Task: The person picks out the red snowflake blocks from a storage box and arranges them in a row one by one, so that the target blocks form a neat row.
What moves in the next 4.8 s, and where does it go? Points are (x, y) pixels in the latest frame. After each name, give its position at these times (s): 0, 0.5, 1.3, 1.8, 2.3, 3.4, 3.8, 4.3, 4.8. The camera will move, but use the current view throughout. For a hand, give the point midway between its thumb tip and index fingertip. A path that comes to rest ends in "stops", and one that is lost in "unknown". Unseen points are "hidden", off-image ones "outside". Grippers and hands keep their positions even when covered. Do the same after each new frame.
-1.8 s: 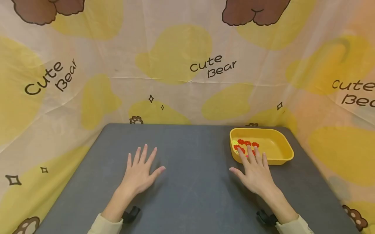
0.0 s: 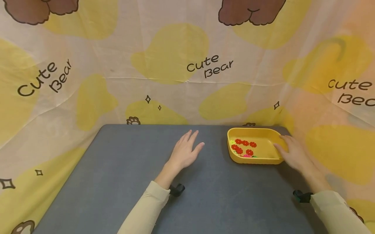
yellow plastic storage box: (258, 146) (258, 146) (258, 146) (258, 146) (257, 147) (231, 149) (216, 148) (197, 147) (179, 149)
left hand: (198, 138) (212, 139) (227, 143) (233, 144) (232, 145) (203, 147) (189, 147) (170, 149) (149, 150)
right hand: (276, 140) (282, 142) (280, 146) (281, 146) (280, 148) (253, 151) (239, 149) (221, 148) (201, 150)

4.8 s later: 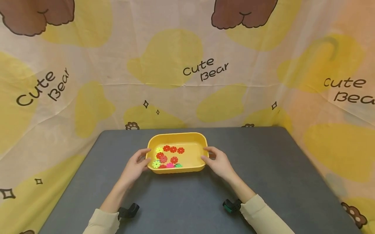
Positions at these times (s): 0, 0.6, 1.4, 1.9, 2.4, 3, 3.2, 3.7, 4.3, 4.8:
yellow plastic storage box: (178, 153) (168, 158) stops
red snowflake block: (180, 150) (180, 150) (180, 150) (180, 150) (180, 150) (166, 153) (167, 153) (167, 155) (168, 156) (176, 158)
left hand: (148, 154) (139, 159) stops
right hand: (200, 153) (190, 160) (193, 156) (180, 150) (169, 150) (167, 157) (167, 159) (167, 159) (167, 158) (174, 161)

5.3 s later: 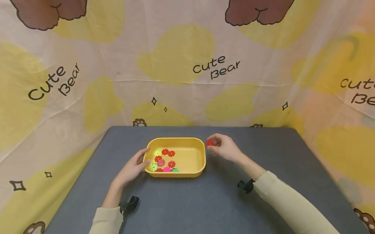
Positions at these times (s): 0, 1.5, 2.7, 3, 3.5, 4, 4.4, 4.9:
red snowflake block: (172, 164) (172, 164) (172, 164) (172, 164) (171, 164) (171, 163) (173, 160) (179, 156)
right hand: (205, 146) (213, 141) (172, 155) (167, 160) (167, 163) (168, 163) (168, 162) (175, 159)

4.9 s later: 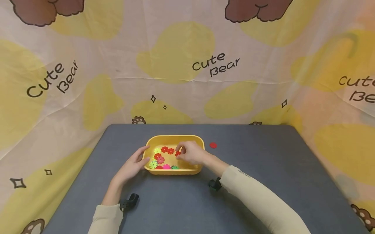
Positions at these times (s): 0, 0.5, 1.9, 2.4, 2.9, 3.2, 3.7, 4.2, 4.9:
red snowflake block: (178, 153) (196, 143) (220, 145) stops
right hand: (174, 156) (192, 145) (218, 144) (214, 138) (203, 136) (194, 138) (176, 146) (161, 159) (154, 167)

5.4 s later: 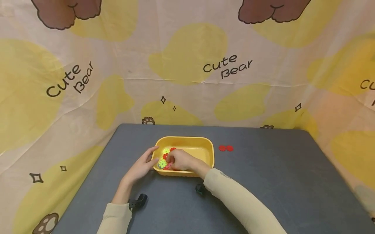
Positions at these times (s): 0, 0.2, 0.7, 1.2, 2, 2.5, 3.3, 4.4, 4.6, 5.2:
red snowflake block: (170, 166) (172, 165) (179, 157) (192, 153) (222, 147) (237, 145) (237, 149) stops
right hand: (166, 167) (168, 165) (175, 157) (188, 154) (219, 145) (234, 144) (236, 146) (207, 140) (199, 142) (175, 154)

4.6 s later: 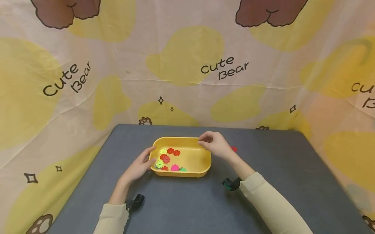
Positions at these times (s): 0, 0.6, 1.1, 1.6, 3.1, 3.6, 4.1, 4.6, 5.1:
red snowflake block: (165, 168) (165, 168) (165, 168) (163, 167) (169, 165) (169, 163) (178, 154) (194, 146) (224, 141)
right hand: (196, 142) (173, 154) (161, 162) (159, 168) (164, 168) (165, 167) (171, 160) (189, 149) (219, 143)

